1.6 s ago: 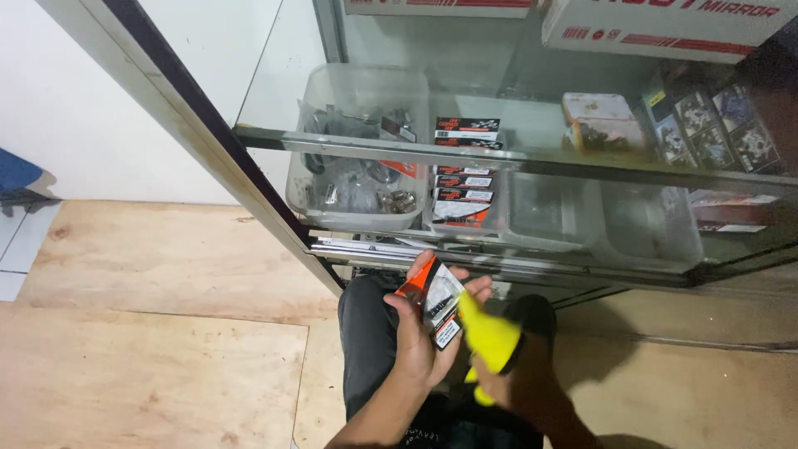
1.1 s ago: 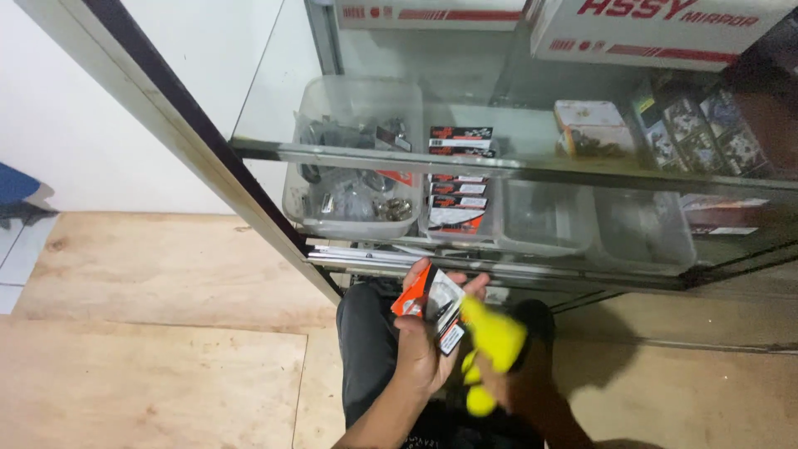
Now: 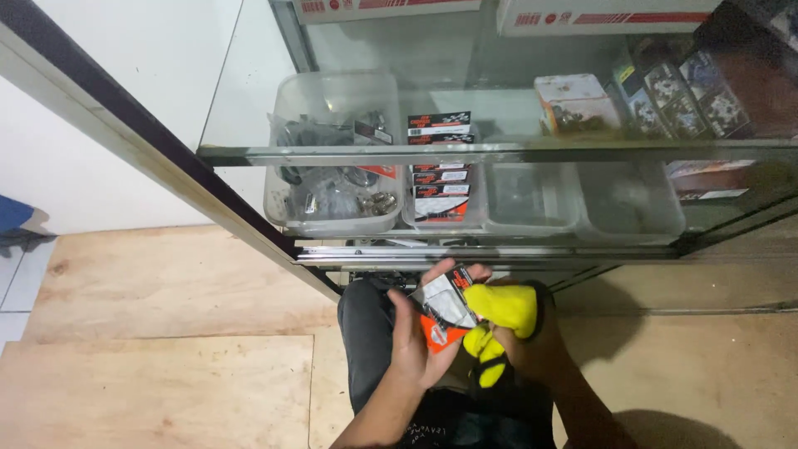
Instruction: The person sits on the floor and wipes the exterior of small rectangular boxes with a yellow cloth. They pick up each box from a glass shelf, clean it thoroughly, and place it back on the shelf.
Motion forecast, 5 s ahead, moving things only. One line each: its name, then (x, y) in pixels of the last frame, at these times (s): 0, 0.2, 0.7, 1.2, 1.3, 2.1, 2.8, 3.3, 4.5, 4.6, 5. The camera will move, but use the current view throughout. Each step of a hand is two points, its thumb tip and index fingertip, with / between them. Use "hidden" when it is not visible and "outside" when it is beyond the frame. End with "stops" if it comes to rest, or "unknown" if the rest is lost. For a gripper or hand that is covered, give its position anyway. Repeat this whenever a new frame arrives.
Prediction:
yellow cloth: (499, 322) (479, 334) (465, 363) (485, 341) (469, 361) (484, 342) (488, 336) (513, 327) (503, 335) (513, 332) (489, 338)
left hand: (386, 294)/(449, 260) (386, 288)/(430, 257) (378, 293)/(421, 259) (380, 292)/(422, 262) (378, 292)/(422, 262) (388, 294)/(436, 269) (389, 297)/(434, 270) (386, 298)/(424, 268) (390, 272)/(433, 248) (391, 273)/(432, 248) (402, 282)/(447, 253)
right hand: (498, 332)/(492, 298) (469, 351)/(464, 313) (460, 376)/(453, 355) (483, 359)/(464, 321) (467, 378)/(455, 352) (484, 358)/(468, 336) (488, 355)/(472, 333) (519, 324)/(517, 297) (487, 332)/(495, 317) (493, 333)/(501, 317) (482, 348)/(472, 326)

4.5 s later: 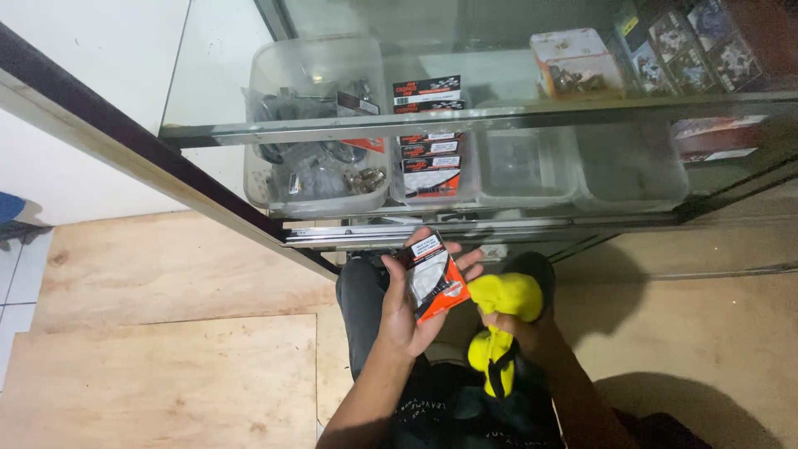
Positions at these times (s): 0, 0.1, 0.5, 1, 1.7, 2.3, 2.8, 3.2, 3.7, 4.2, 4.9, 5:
orange, white and black parts packet: (433, 278) (434, 277) (441, 280) (440, 274) (438, 280) (436, 279) (431, 278) (454, 287) (456, 287) (445, 279) (439, 275) (438, 273)
yellow cloth: (503, 314) (512, 311) (489, 318) (461, 338) (474, 335) (474, 334) (483, 319) (506, 306) (506, 293) (503, 307) (504, 305) (525, 292)
left hand: (379, 258)/(423, 231) (381, 259)/(423, 230) (392, 268)/(439, 235) (390, 271)/(433, 236) (390, 275)/(431, 237) (389, 274)/(430, 234) (385, 280)/(427, 237) (373, 286)/(435, 239) (402, 254)/(461, 244) (383, 267)/(434, 250) (385, 268)/(426, 254) (380, 267)/(420, 252)
right hand: (486, 312)/(494, 296) (492, 313)/(500, 296) (482, 328)/(471, 307) (467, 344)/(459, 326) (477, 340)/(467, 321) (476, 340)/(464, 314) (482, 323)/(472, 299) (506, 311)/(503, 286) (497, 301)/(505, 272) (485, 316)/(491, 303) (504, 310)/(494, 288) (526, 294)/(524, 276)

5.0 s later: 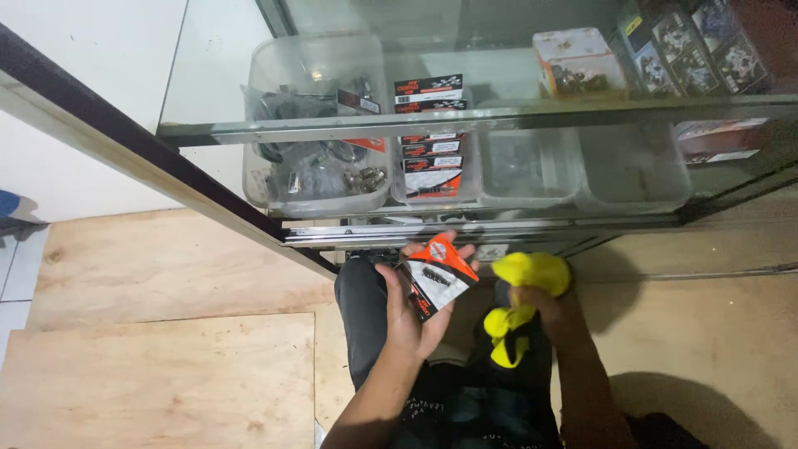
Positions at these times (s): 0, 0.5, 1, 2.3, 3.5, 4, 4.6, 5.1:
orange, white and black parts packet: (438, 276) (435, 277) (437, 273) (440, 274) (458, 313) (431, 281) (440, 286) (426, 271)
yellow cloth: (524, 294) (475, 324) (460, 335) (465, 322) (520, 318) (484, 342) (486, 339) (478, 340)
left hand: (379, 270)/(419, 255) (379, 270)/(426, 251) (392, 277)/(434, 252) (407, 279)/(447, 252) (420, 291)/(479, 266) (369, 279)/(434, 245) (378, 273)/(450, 246) (365, 262)/(423, 232)
right hand: (525, 296)/(523, 278) (471, 341)/(463, 325) (451, 344)/(450, 336) (461, 344)/(460, 330) (519, 336)/(499, 311) (491, 357)/(477, 345) (478, 350)/(472, 372) (470, 350)/(462, 353)

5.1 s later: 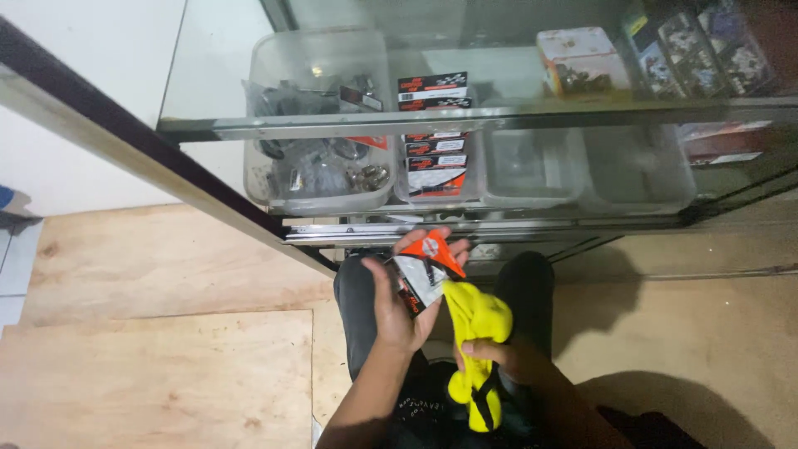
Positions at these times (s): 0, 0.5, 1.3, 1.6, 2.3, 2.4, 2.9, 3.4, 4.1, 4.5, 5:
orange, white and black parts packet: (424, 271) (435, 274) (443, 272) (440, 273) (427, 272) (433, 277) (434, 279) (426, 276) (428, 281) (425, 271) (426, 271)
yellow cloth: (478, 339) (481, 340) (471, 339) (472, 336) (505, 316) (478, 317) (472, 303) (468, 319) (466, 303) (457, 323) (456, 311)
left hand: (364, 262)/(421, 232) (377, 260)/(433, 234) (390, 259)/(446, 240) (386, 260)/(442, 239) (374, 263)/(426, 233) (387, 268)/(433, 235) (393, 276)/(438, 243) (381, 273)/(427, 235) (383, 273)/(432, 238) (375, 270)/(425, 234) (382, 270)/(431, 235)
right hand: (469, 349)/(461, 353) (476, 348)/(467, 348) (471, 341)/(457, 322) (471, 338)/(458, 327) (491, 328)/(486, 307) (469, 334)/(469, 304) (457, 330)/(456, 309) (457, 341)/(457, 325) (459, 326)/(456, 315) (454, 341)/(452, 325) (454, 333)/(457, 313)

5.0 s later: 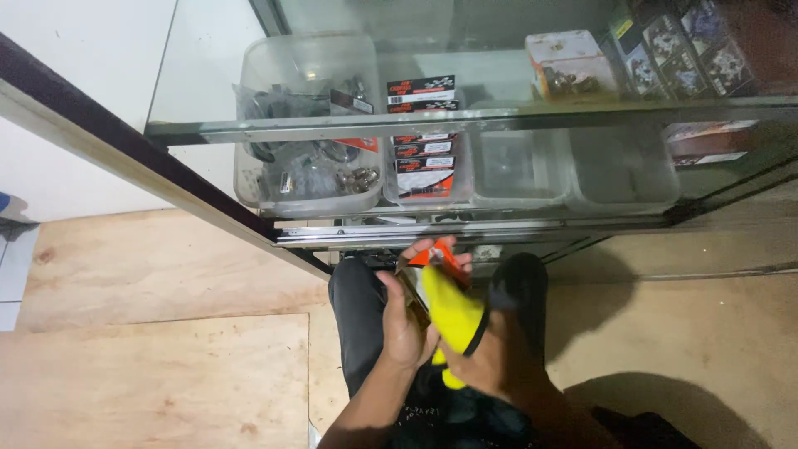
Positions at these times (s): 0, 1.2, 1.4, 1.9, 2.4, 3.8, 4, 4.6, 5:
orange, white and black parts packet: (424, 277) (422, 277) (420, 273) (417, 276) (420, 272) (441, 296) (441, 296) (443, 281) (418, 272)
yellow cloth: (454, 317) (457, 326) (448, 316) (469, 302) (471, 304) (484, 303) (494, 293) (521, 309) (481, 323)
left hand: (380, 276)/(429, 241) (372, 273)/(423, 239) (372, 271)/(421, 239) (366, 270)/(417, 238) (444, 286)/(431, 234) (459, 307)/(464, 263) (458, 306)/(462, 268) (454, 300)/(456, 266) (432, 282)/(426, 249)
right hand: (452, 339)/(455, 319) (450, 344)/(454, 327) (449, 335)/(447, 316) (459, 327)/(455, 305) (468, 324)/(465, 309) (474, 331)/(472, 308) (480, 330)/(480, 304) (515, 323)/(512, 293) (476, 342)/(466, 334)

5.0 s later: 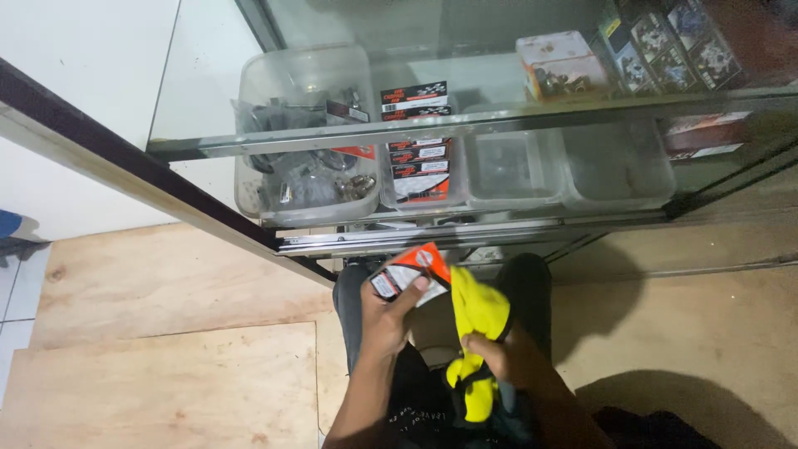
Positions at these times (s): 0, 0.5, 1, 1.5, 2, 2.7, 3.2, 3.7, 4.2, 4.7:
orange, white and black parts packet: (411, 276) (433, 271) (449, 292) (454, 302) (440, 277) (441, 273) (453, 287) (444, 271) (430, 267) (423, 262)
yellow cloth: (478, 324) (478, 320) (500, 304) (502, 299) (490, 311) (489, 318) (496, 311) (495, 308) (471, 322) (476, 324)
left hand: (425, 285)/(419, 252) (432, 281)/(430, 270) (459, 316)/(453, 286) (461, 323)/(458, 293) (447, 295)/(439, 274) (455, 295)/(446, 274) (461, 306)/(460, 280) (457, 285)/(437, 267) (445, 280)/(420, 283) (432, 277)/(417, 264)
right hand: (473, 343)/(463, 336) (469, 311)/(467, 300) (481, 289)/(490, 286) (485, 282)/(500, 272) (477, 324)/(482, 295) (477, 333)/(474, 309) (485, 331)/(482, 310) (470, 303)/(481, 285) (453, 327)/(461, 309) (473, 332)/(465, 311)

